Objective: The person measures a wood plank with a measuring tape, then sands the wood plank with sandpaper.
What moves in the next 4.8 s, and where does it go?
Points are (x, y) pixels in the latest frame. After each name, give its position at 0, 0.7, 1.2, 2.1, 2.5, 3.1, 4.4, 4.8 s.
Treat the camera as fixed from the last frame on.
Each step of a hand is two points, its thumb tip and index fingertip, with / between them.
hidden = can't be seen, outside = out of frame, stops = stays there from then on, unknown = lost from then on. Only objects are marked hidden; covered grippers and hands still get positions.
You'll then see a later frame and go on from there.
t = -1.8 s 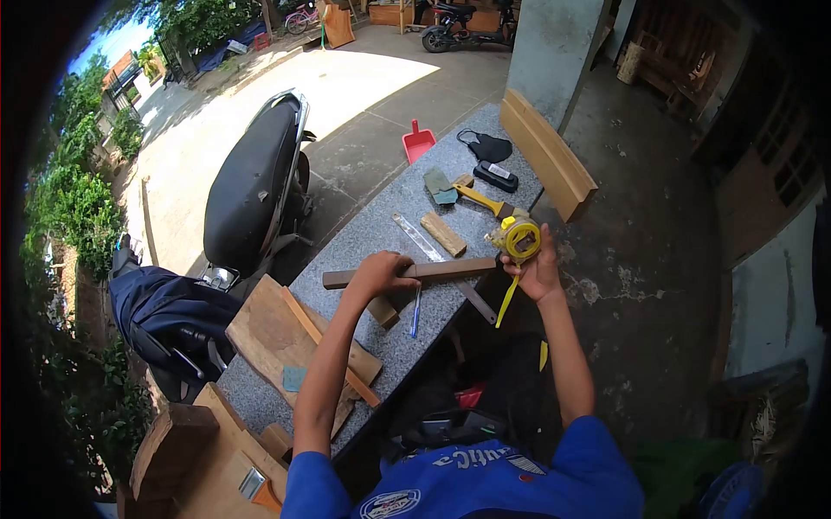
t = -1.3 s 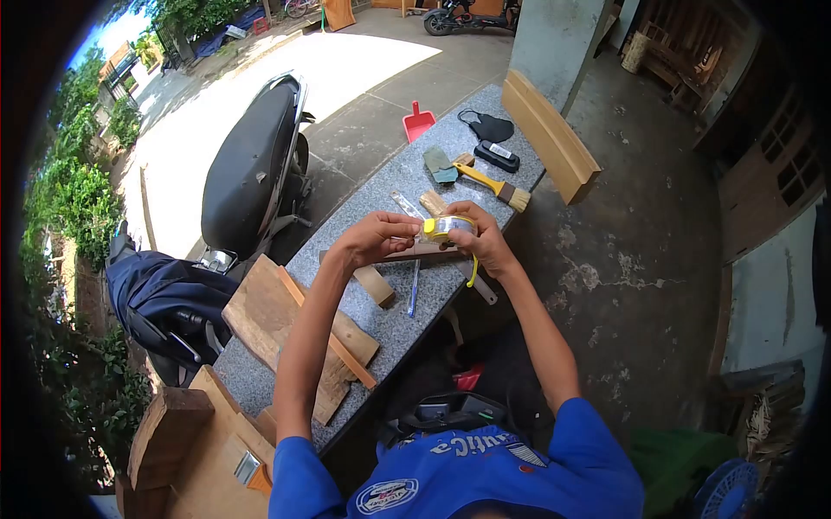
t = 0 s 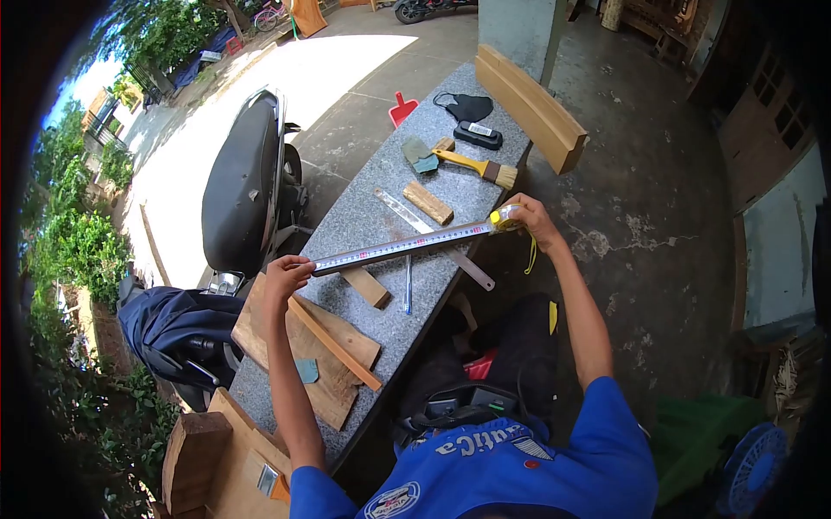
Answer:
yellow tape measure: (506, 217) (506, 218) (507, 216) (507, 218) (510, 223) (490, 179) (492, 184) (486, 179)
dark straight wood strip: (403, 252) (401, 254) (403, 252) (402, 253) (403, 252) (390, 241) stops
right hand: (510, 211)/(506, 210) (509, 211)/(505, 209) (509, 213)/(506, 209) (511, 208)/(501, 208) (516, 227)/(501, 216) (495, 184)/(485, 173) (493, 181)/(488, 178) (485, 176)/(482, 169)

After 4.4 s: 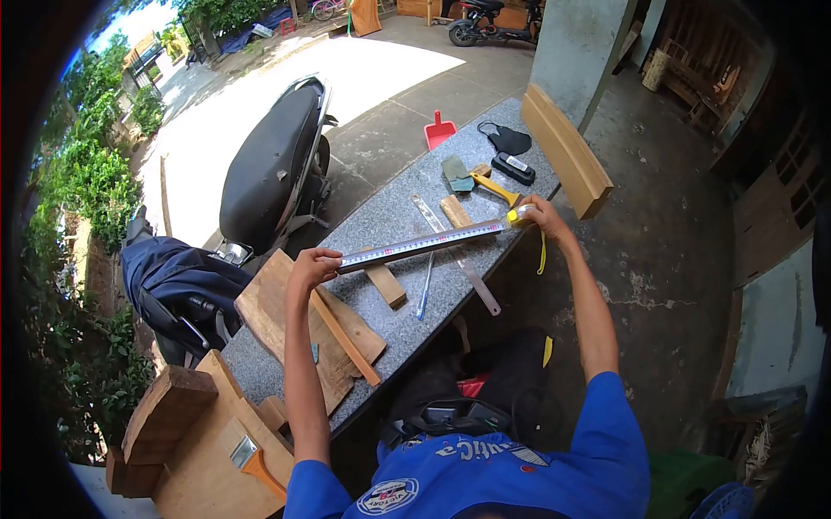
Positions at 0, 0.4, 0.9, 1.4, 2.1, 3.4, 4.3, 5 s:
yellow tape measure: (522, 215) (517, 209) (475, 293) (440, 318) (429, 317) (441, 308) (439, 301) (438, 308)
left hand: (339, 261)/(339, 258) (337, 260)/(336, 260) (379, 220)/(380, 215) (407, 236)/(408, 229) (405, 242)/(404, 240) (406, 235)/(408, 234) (406, 224)/(408, 224) (413, 238)/(410, 239)
right hand: (523, 212)/(519, 209) (518, 207)/(515, 199) (477, 312)/(456, 267) (441, 302)/(423, 294) (435, 300)/(414, 293) (453, 287)/(429, 291) (451, 280)/(428, 286) (449, 289)/(426, 292)

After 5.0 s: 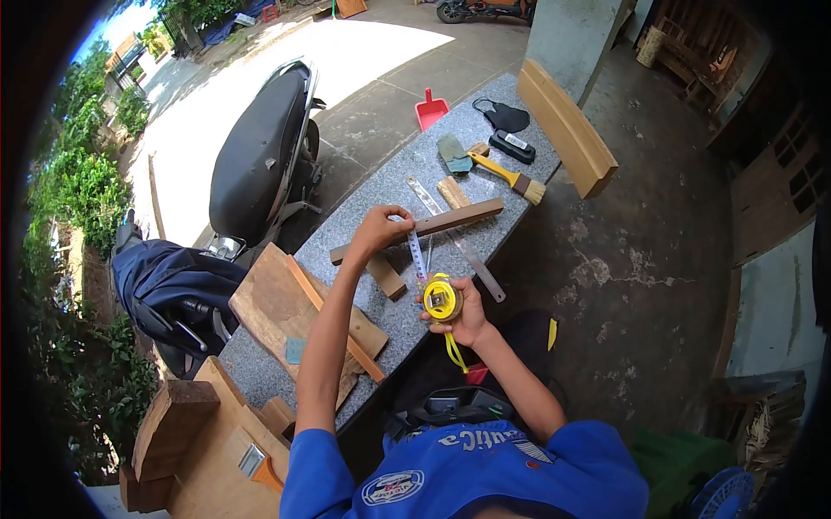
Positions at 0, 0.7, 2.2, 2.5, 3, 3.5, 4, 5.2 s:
yellow tape measure: (440, 298) (468, 280) (504, 269) (519, 249) (526, 195) (522, 171) (529, 177) (529, 177)
dark straight wood strip: (418, 230) (417, 228) (419, 226) (418, 225) (414, 227) (412, 227) (433, 186) (540, 156)
left hand: (411, 225)/(408, 226) (419, 220)/(404, 223) (426, 231)/(407, 229) (426, 230)/(404, 230) (424, 228)/(400, 235) (425, 233)/(400, 236) (393, 221)/(382, 204) (342, 334)/(314, 323)
right hand: (452, 278)/(427, 282) (483, 260)/(455, 263) (515, 250)/(485, 250) (509, 262)/(537, 211) (508, 208)/(532, 181) (507, 175)/(532, 156) (499, 212)/(508, 194) (384, 357)/(369, 327)

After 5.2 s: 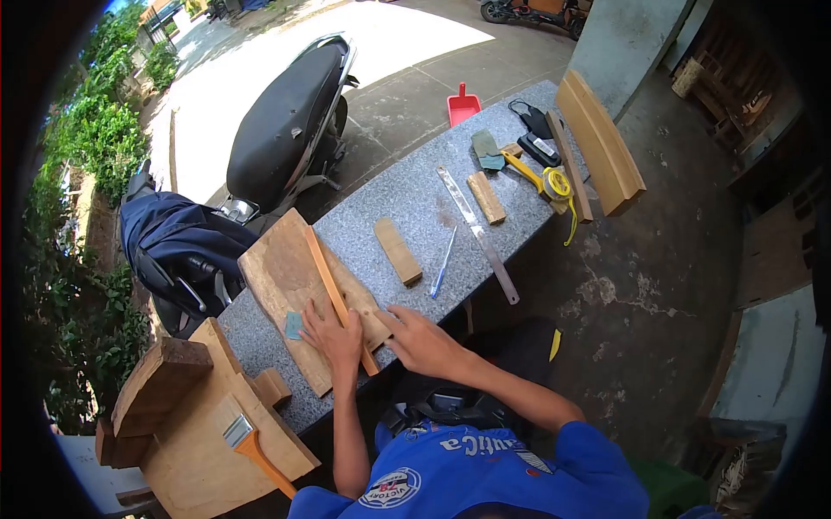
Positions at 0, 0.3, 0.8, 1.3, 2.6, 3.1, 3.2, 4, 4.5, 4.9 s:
wide wood plank: (308, 296) (311, 296) (354, 293) (521, 276) (434, 275) (448, 273) (445, 273) (439, 274) stops
curved orange wood strip: (336, 300) (326, 301) (304, 314) (291, 321) stops
folded gray-green sandpaper sheet: (487, 151) (487, 151) (487, 151) (487, 151) (487, 151) (487, 151) (490, 149) (455, 296) (448, 267) (422, 231)
left hand: (350, 313)/(322, 298) (337, 321)/(317, 303) (315, 325)/(304, 310) (375, 281)/(366, 264) (378, 269)/(377, 261) (483, 206)/(483, 195) (491, 162)/(484, 148) (458, 317)/(464, 287) (454, 281)/(457, 254) (439, 247)/(435, 223)
right hand: (392, 343)/(381, 310) (358, 327)/(370, 302) (403, 342)/(404, 322) (559, 347)/(561, 331) (503, 310)/(489, 304) (502, 326)/(496, 318) (500, 324)/(497, 313) (497, 309)/(483, 302) stops

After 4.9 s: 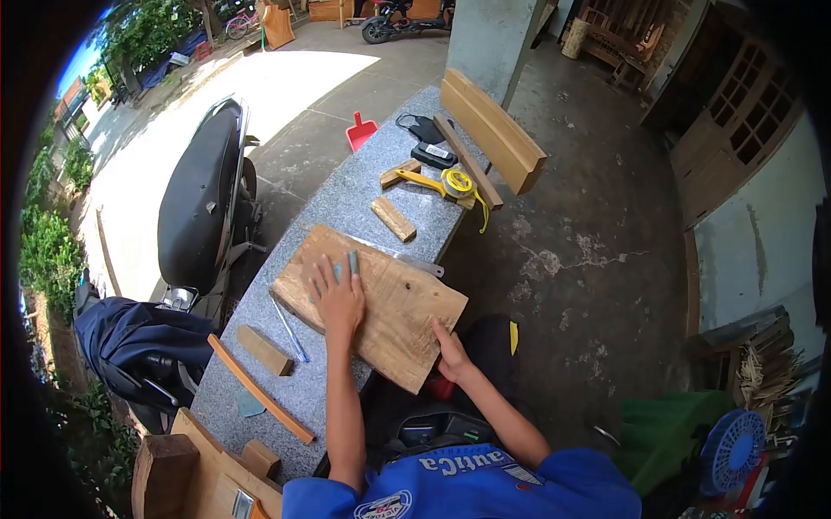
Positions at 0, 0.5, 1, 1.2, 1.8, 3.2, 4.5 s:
folded gray-green sandpaper sheet: (343, 269) (369, 287) (386, 303) (384, 301) (403, 298) (359, 329) (336, 333)
left hand: (360, 279)/(351, 257) (380, 299)/(370, 274) (384, 308)/(379, 285) (365, 304)/(366, 284) (366, 290)/(362, 262) (314, 255)/(302, 237) (291, 253)/(290, 251)
right hand: (435, 322)/(423, 319) (434, 318)/(420, 316) (413, 315)/(422, 286) (383, 318)/(385, 292) (403, 271)/(408, 272) (357, 336)/(342, 304) (334, 341)/(318, 309)

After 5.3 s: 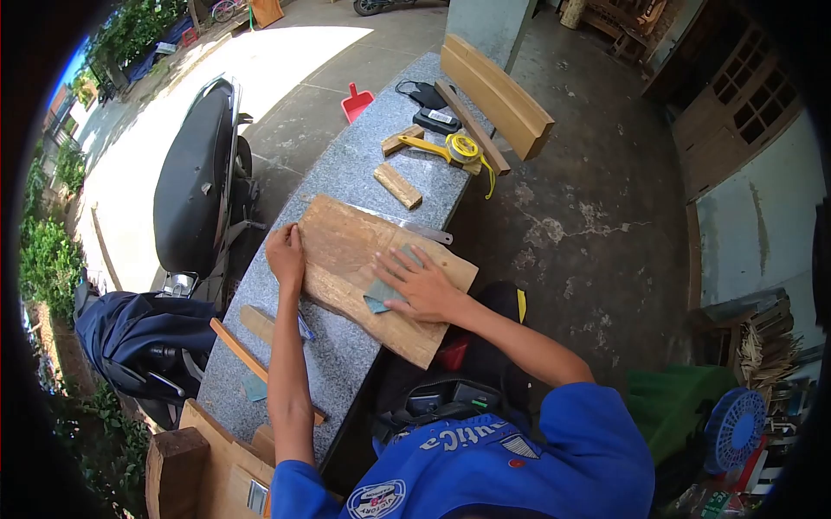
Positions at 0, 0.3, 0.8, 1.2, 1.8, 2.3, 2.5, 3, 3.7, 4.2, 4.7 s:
folded gray-green sandpaper sheet: (393, 282) (400, 255) (407, 291) (397, 328) (417, 321) (418, 324) (415, 312) (433, 278) (449, 284) (444, 286) (435, 305)
right hand: (388, 302)/(377, 266) (402, 273)/(396, 237) (405, 308)/(401, 271) (408, 344)/(390, 314) (425, 337)/(412, 303) (424, 349)/(404, 319) (420, 341)/(409, 307) (433, 313)/(427, 276) (449, 314)/(448, 277) (454, 308)/(444, 279) (448, 320)/(433, 296)

